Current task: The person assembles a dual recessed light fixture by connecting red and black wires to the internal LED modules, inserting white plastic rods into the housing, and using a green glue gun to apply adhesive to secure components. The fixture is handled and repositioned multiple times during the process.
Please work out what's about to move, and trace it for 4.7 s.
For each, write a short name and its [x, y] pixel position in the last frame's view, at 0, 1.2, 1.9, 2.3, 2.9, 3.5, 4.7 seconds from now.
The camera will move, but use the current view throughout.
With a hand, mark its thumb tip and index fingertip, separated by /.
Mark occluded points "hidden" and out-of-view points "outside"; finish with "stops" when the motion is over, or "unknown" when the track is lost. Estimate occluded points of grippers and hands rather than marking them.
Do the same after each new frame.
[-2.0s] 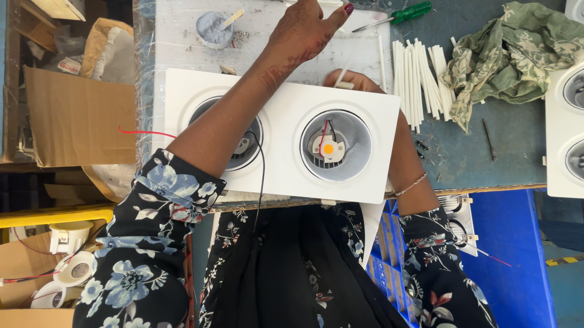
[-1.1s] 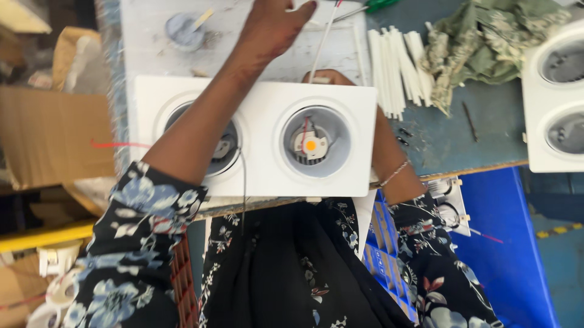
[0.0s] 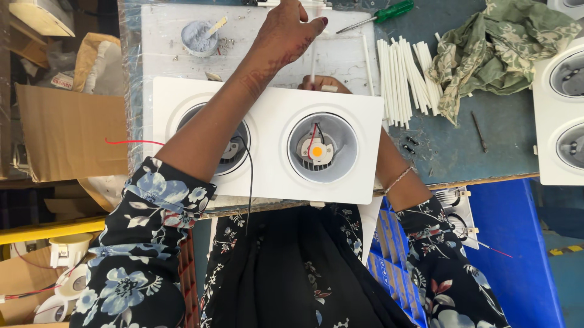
white sleeve tube over red and black wires: [314, 56] [332, 52] [311, 62] [322, 59] [319, 63] [315, 67] [315, 62]
left hand: [323, 21]/[301, 21] [321, 27]/[301, 42] [321, 34]/[302, 35] [322, 34]/[302, 34] [322, 32]/[307, 33] [327, 72]/[314, 70] [321, 82]/[307, 81]
right hand: [311, 103]/[306, 102] [331, 108]/[325, 99] [330, 122]/[321, 107] unknown

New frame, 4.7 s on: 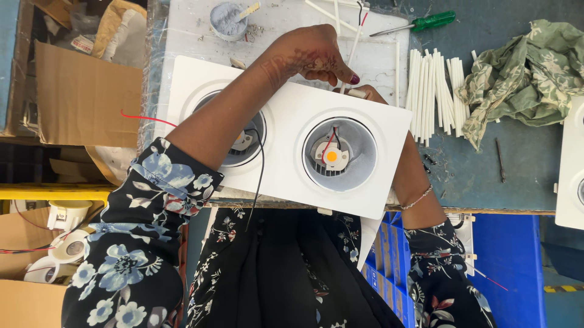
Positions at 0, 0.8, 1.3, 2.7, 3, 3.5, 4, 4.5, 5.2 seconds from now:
white dual recessed light fixture: hidden [286, 136] [286, 137] [278, 132] [274, 130] [277, 136] [282, 136] [291, 144] [298, 135]
white sleeve tube over red and black wires: [351, 59] [353, 53] [356, 54] [350, 54] [348, 49] [342, 55] [343, 60] [388, 96] [388, 96]
left hand: [354, 81]/[338, 78] [363, 55]/[349, 52] [365, 54]/[350, 59] [358, 34]/[346, 38] [358, 45]/[348, 46] [349, 44]/[352, 47] [358, 39]/[342, 48] [362, 29]/[358, 14] [340, 141]/[329, 154]

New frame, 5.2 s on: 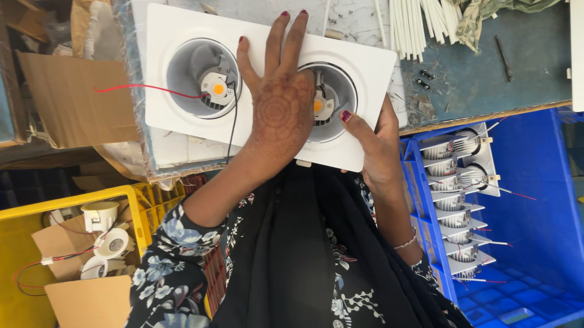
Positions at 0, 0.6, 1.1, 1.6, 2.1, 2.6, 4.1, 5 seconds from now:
white dual recessed light fixture: [269, 87] [260, 92] [261, 90] [258, 91] [266, 88] [267, 90] [263, 82] [271, 73]
left hand: [313, 84]/[305, 100] [304, 93]/[297, 99] [307, 88]/[299, 96] [309, 86]/[299, 88] [305, 85]/[308, 84] [300, 90]/[305, 101] [303, 89]/[306, 95] [301, 85]/[301, 102]
right hand: [345, 115]/[352, 84] [338, 119]/[345, 88] [341, 113]/[346, 85] [331, 105]/[326, 95] [329, 107]/[321, 92] [321, 112]/[323, 90] [328, 103]/[321, 85] [365, 30]/[353, 33]

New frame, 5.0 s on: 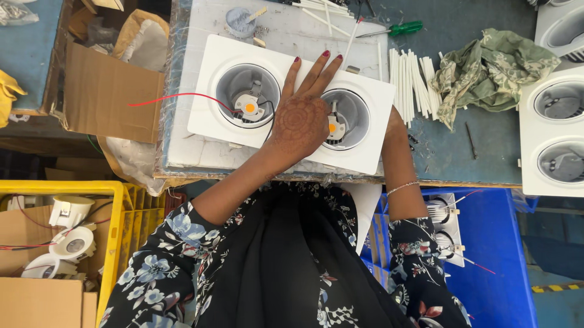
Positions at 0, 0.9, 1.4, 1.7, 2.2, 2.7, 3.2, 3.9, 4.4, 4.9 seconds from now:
left hand: [324, 113]/[321, 127] [325, 113]/[324, 122] [328, 114]/[329, 122] [326, 112]/[326, 123] [326, 111]/[329, 121] [327, 114]/[327, 126] [328, 115]/[330, 124] [330, 113]/[330, 124] [331, 113]/[330, 122] [331, 109]/[342, 115]
right hand: [369, 90]/[358, 91] [347, 93]/[338, 95] [358, 99]/[349, 100] [354, 98]/[345, 100] [356, 92]/[349, 93] [359, 86]/[351, 87] [418, 88]/[413, 86] [355, 128]/[345, 121] [351, 124]/[347, 116] [423, 144]/[425, 138]

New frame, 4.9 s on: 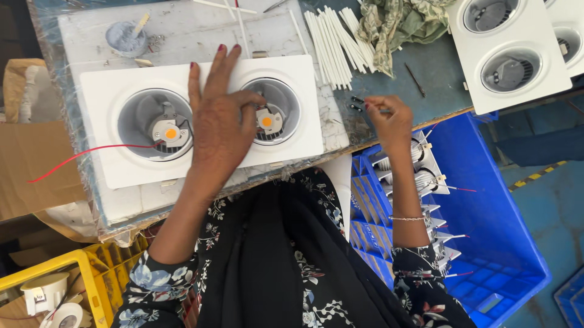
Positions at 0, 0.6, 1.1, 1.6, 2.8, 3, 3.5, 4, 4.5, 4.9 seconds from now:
white dual recessed light fixture: [203, 121] [202, 117] [202, 112] [204, 116] [213, 120] [220, 119] [212, 119] [211, 118] [211, 111] [211, 110]
green electric screwdriver: hidden hidden hidden hidden outside outside outside outside outside [322, 9]
left hand: [248, 107]/[263, 108] [260, 107]/[259, 88] [264, 107]/[265, 98] [263, 105]/[259, 109] [247, 98]/[247, 99] [248, 99]/[250, 99] [244, 100]/[247, 101] [247, 96]/[250, 98] stops
right hand: [365, 103]/[365, 96] [347, 92]/[348, 84] [279, 106]/[278, 98] [277, 109]/[277, 101] outside outside unknown

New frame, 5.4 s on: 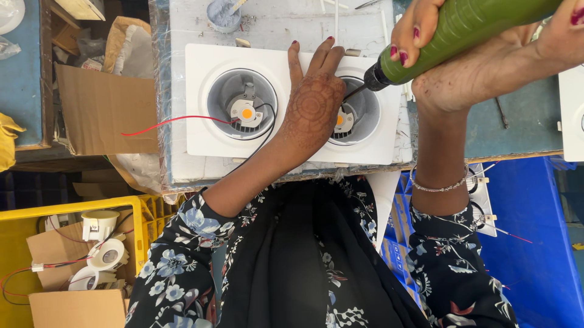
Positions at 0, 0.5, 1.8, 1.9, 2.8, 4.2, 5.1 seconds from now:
green electric screwdriver: [447, 32] [428, 29] [438, 42] [437, 43] [426, 48] [435, 39] [401, 49]
left hand: [333, 95]/[334, 100] [336, 94]/[336, 99] [326, 118]/[328, 114] [326, 118]/[326, 116] [325, 119]/[319, 127] [330, 121]/[324, 124] [332, 120]/[329, 120]
right hand: [542, 58]/[430, 28] [498, 49]/[406, 19] [537, 34]/[426, 15] [535, 39]/[425, 14] [495, 61]/[401, 30] [513, 31]/[407, 6] [497, 48]/[390, 37]

